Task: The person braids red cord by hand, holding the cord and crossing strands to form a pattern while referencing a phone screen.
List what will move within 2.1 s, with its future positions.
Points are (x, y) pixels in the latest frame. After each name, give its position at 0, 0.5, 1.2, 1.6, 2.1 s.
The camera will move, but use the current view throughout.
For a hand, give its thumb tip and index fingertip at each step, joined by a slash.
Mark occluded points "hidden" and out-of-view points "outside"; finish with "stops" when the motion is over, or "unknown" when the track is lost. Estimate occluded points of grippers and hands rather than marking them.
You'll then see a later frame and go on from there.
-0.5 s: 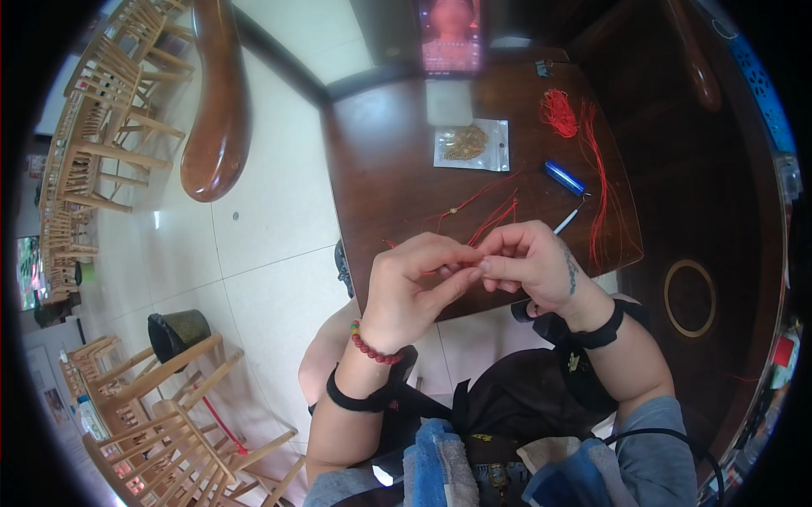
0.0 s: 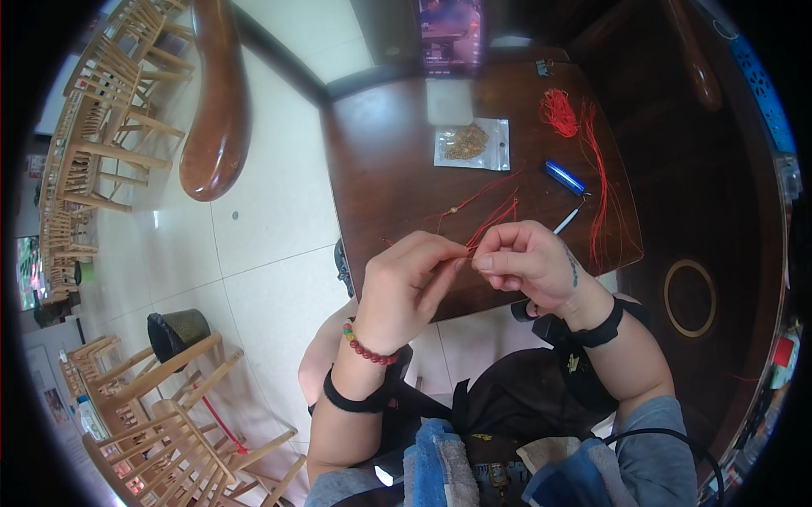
left hand: (456, 264)/(462, 248) (459, 269)/(461, 246) (441, 269)/(449, 262) (442, 271)/(452, 261) (459, 267)/(466, 254)

